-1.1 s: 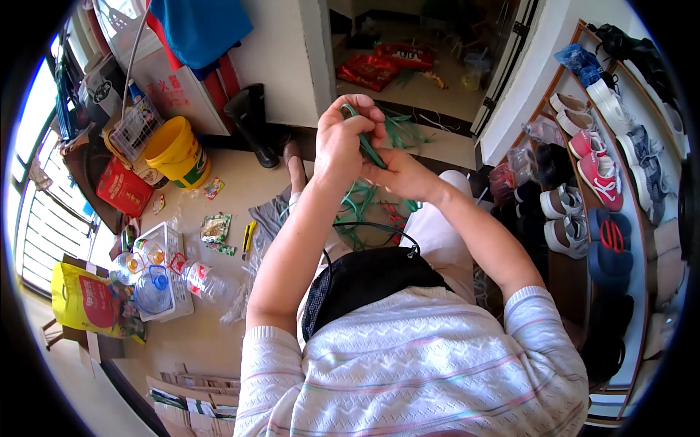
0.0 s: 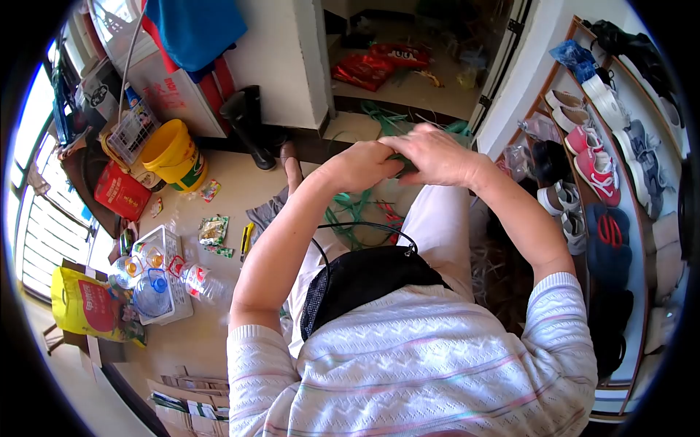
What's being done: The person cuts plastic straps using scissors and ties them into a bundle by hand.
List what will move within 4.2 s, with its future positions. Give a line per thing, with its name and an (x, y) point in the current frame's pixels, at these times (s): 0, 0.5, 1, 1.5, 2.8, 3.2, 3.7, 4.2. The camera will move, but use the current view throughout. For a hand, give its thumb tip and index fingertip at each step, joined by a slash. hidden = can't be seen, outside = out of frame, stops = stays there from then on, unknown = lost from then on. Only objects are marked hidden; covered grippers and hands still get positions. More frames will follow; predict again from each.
bundle of green plastic straps: (401, 162) (386, 161) (388, 172) (420, 120) (440, 120) (390, 190) (413, 137) (418, 133)
left hand: (400, 171)/(392, 166) (393, 118)/(387, 114) (391, 99)/(397, 102) (416, 147)/(411, 135) (373, 126)/(373, 124) (392, 147)/(394, 143) (403, 158)/(396, 155) (416, 155)/(408, 148)
right hand: (399, 172)/(391, 148) (369, 165)/(376, 173) (379, 167)/(367, 174) (415, 90)/(407, 114) (422, 92)/(429, 116) (399, 201)/(408, 197) (423, 150)/(437, 150) (430, 143)/(441, 139)

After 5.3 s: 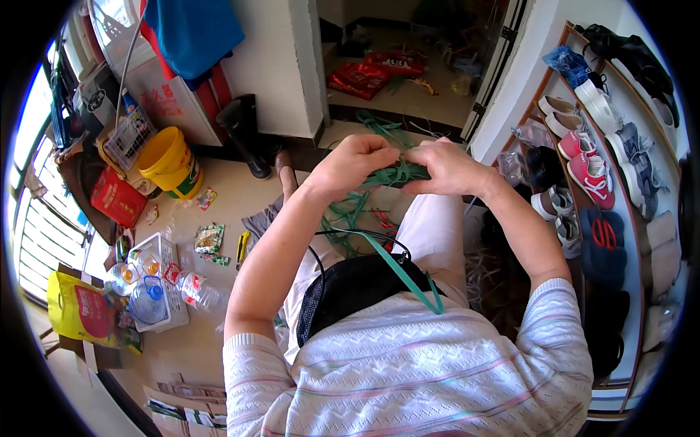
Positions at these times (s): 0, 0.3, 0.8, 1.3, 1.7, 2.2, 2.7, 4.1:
bundle of green plastic straps: (400, 174) (400, 174) (411, 131) (412, 178) (421, 113) (412, 130) (400, 201) (412, 127)
left hand: (396, 152)/(394, 167) (384, 145)/(390, 159) (406, 164)/(414, 172) (396, 177)/(401, 170) (414, 158)/(424, 164) (400, 175)/(403, 176) (396, 177)/(403, 174) (408, 190)/(412, 183)
right hand: (408, 183)/(414, 167) (412, 197)/(421, 193) (416, 143)/(425, 161) (419, 189)/(430, 186) (422, 127)/(428, 142) (424, 152)/(424, 159) (418, 217)/(421, 217) (417, 139)/(429, 135)

